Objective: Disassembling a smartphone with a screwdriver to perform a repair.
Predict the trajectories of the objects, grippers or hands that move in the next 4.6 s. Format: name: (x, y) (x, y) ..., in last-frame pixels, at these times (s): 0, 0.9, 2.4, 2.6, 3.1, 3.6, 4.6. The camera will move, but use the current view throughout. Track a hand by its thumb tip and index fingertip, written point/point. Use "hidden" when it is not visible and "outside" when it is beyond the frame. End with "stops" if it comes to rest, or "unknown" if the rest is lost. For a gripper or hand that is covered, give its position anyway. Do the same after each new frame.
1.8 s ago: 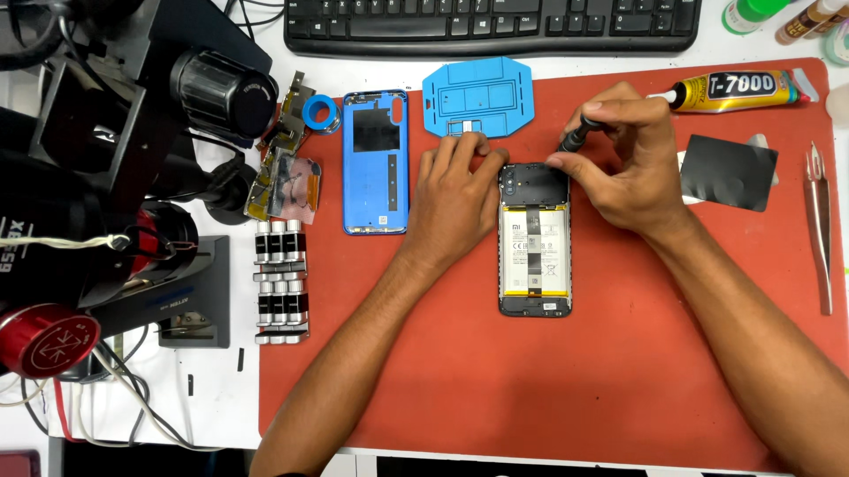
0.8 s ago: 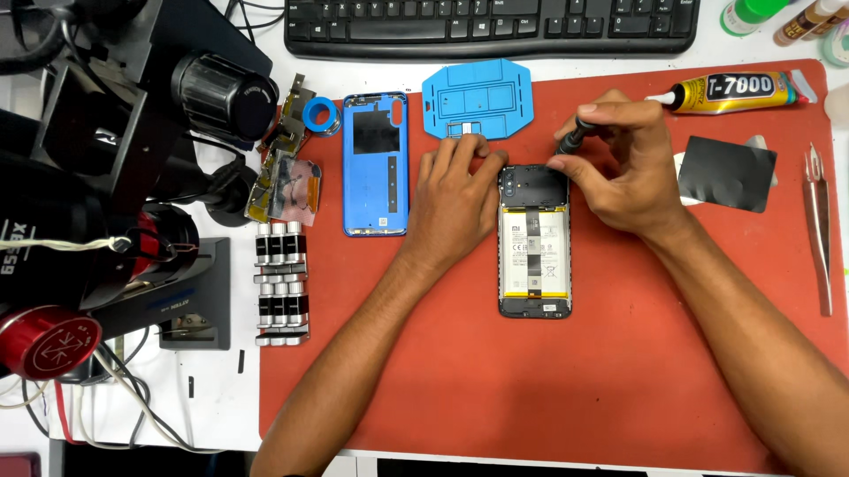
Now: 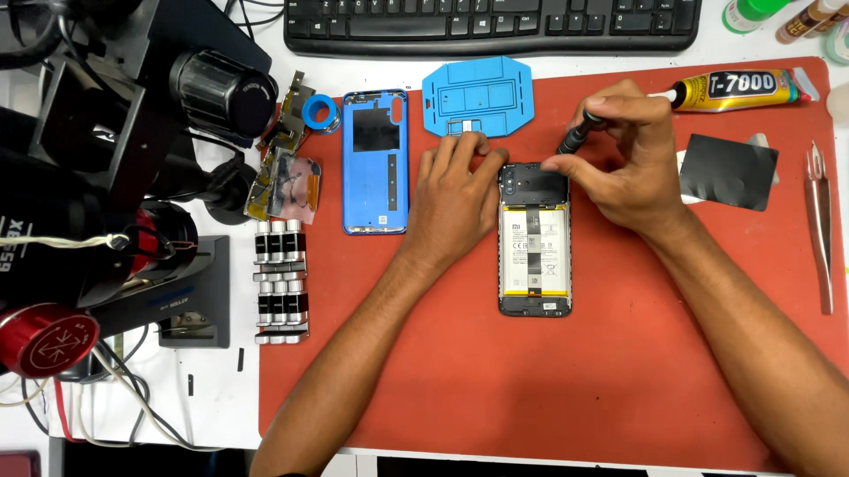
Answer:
black precision screwdriver: (576, 136) (594, 122) (590, 119) (593, 114) (571, 101) (547, 99) (584, 110)
left hand: (492, 171)/(500, 160) (489, 173)/(500, 161) (489, 172)/(500, 159) (489, 171)/(500, 159) (488, 171)/(491, 168) (488, 172)/(493, 163) (515, 185)/(515, 164)
right hand: (542, 166)/(600, 108) (580, 133)/(624, 81) (576, 127)/(617, 74) (576, 123)/(630, 72) (556, 102)/(613, 90) (535, 104)/(578, 93) (566, 118)/(627, 68)

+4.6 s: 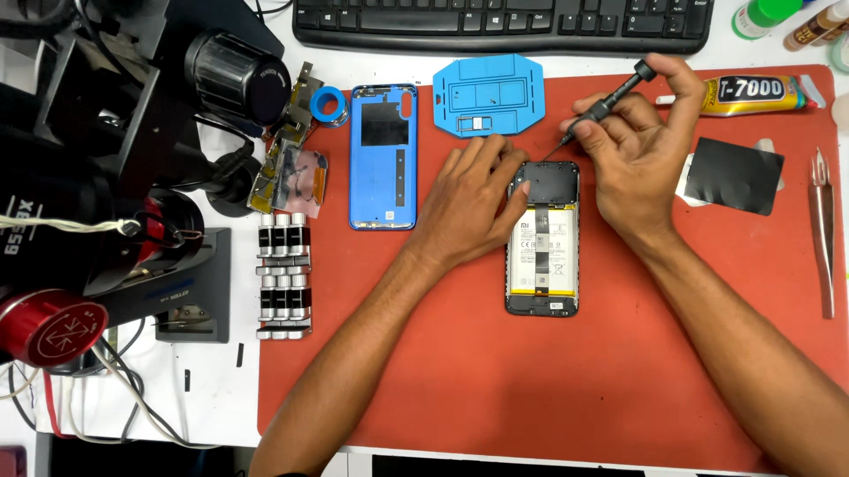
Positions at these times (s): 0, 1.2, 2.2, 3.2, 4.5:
black precision screwdriver: (598, 110) (557, 143) (563, 135) stops
left hand: (526, 184)/(526, 163) (491, 162)/(491, 160) (495, 163)/(492, 159) stops
right hand: (579, 118)/(645, 69) (536, 159)/(571, 123) (539, 152)/(583, 112) (558, 144)/(580, 110) (562, 144)/(584, 113)

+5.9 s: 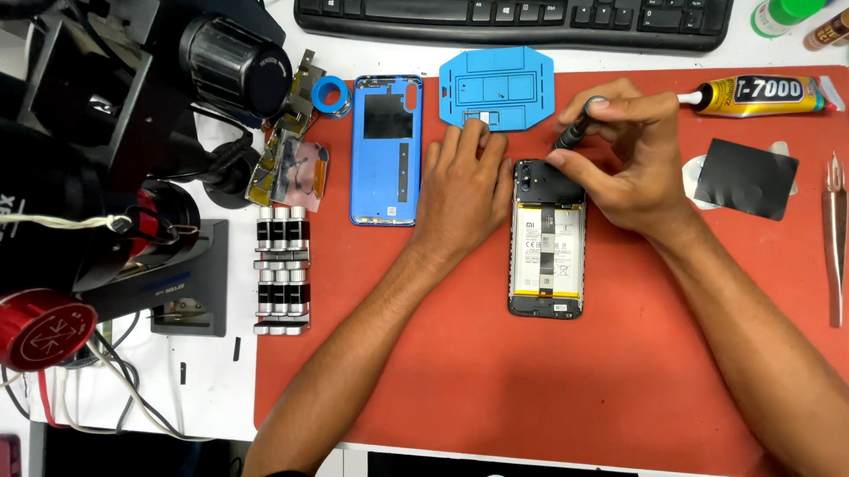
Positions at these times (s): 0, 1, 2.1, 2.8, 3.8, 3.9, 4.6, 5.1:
right hand: (555, 155)/(605, 115) (552, 153)/(612, 112) (541, 162)/(593, 116) (562, 151)/(581, 113) (556, 156)/(591, 116) (550, 159)/(595, 115) (551, 160)/(585, 120) (562, 147)/(597, 110)

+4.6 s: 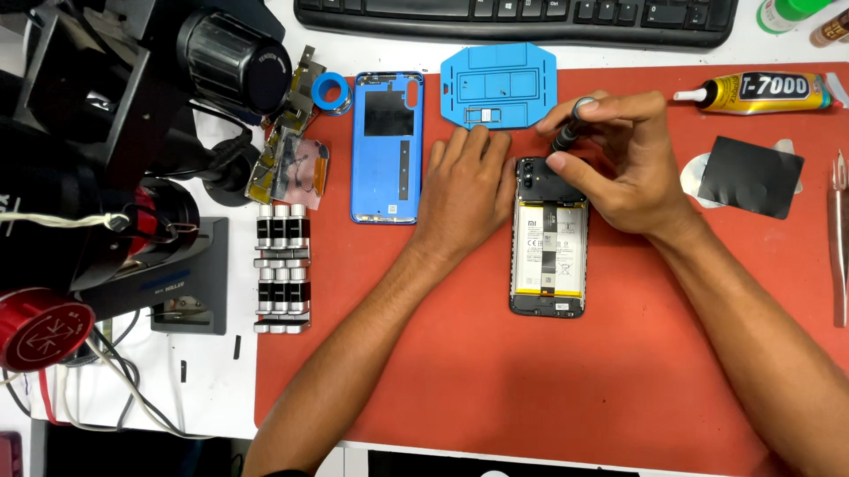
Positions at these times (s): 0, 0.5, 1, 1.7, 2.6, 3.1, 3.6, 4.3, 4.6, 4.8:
black precision screwdriver: (568, 133) (572, 129) (572, 129) (576, 132) (593, 113) (603, 77) (568, 57) (587, 87) (569, 108) (567, 110)
right hand: (554, 157)/(589, 117) (565, 145)/(601, 106) (557, 156)/(598, 111) (545, 160)/(604, 111) (581, 122)/(639, 77) (595, 81)/(674, 52) (562, 60)/(631, 37) (586, 81)/(644, 25) (552, 120)/(608, 60) (552, 123)/(605, 64)

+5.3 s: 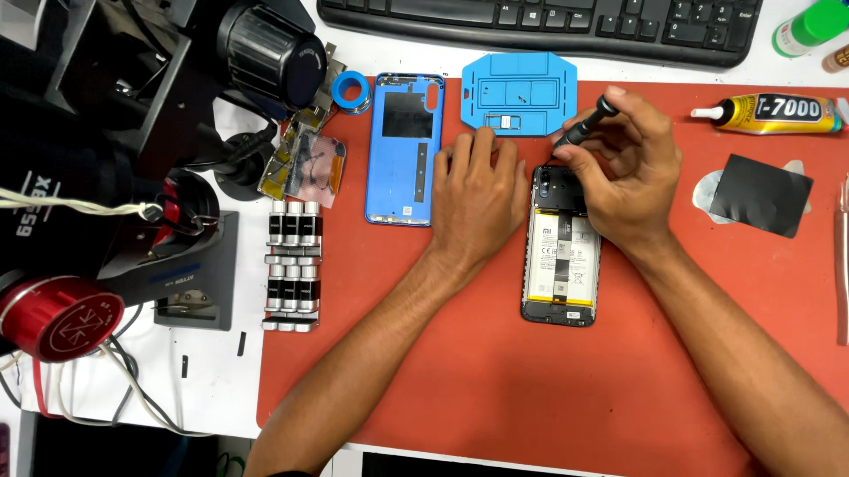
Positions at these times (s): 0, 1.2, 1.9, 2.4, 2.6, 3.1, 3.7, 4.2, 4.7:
black precision screwdriver: (580, 130) (572, 134) (569, 142) stops
left hand: (519, 158)/(506, 156) (522, 206)/(514, 156) (525, 221)/(533, 174) (529, 221)/(533, 169) (567, 264)/(531, 172) (567, 265)/(536, 168) (538, 217)/(539, 166) (539, 218)/(539, 167) (531, 214)/(539, 167)
right hand: (559, 146)/(610, 97) (545, 157)/(598, 99) (549, 163)/(593, 116) (558, 151)/(574, 111) (562, 158)/(579, 109) (554, 161)/(586, 104) (553, 158)/(583, 102) (560, 149)/(574, 104) (550, 164)/(575, 112)

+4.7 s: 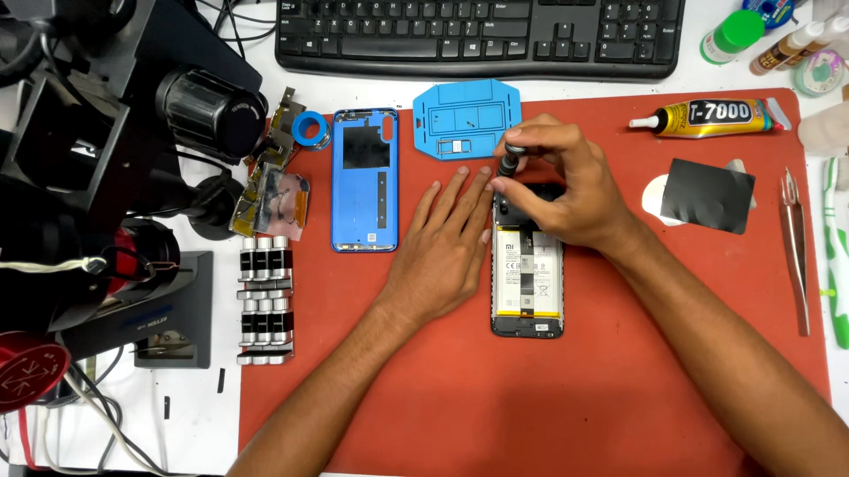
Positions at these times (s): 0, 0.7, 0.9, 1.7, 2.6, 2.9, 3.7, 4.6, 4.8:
right hand: (495, 183)/(508, 135) (506, 177)/(507, 133) (498, 183)/(521, 133) (495, 177)/(526, 132) (496, 188)/(527, 131) (503, 174)/(523, 130) (503, 172)/(518, 130) (498, 178)/(513, 127) (500, 176)/(521, 122)

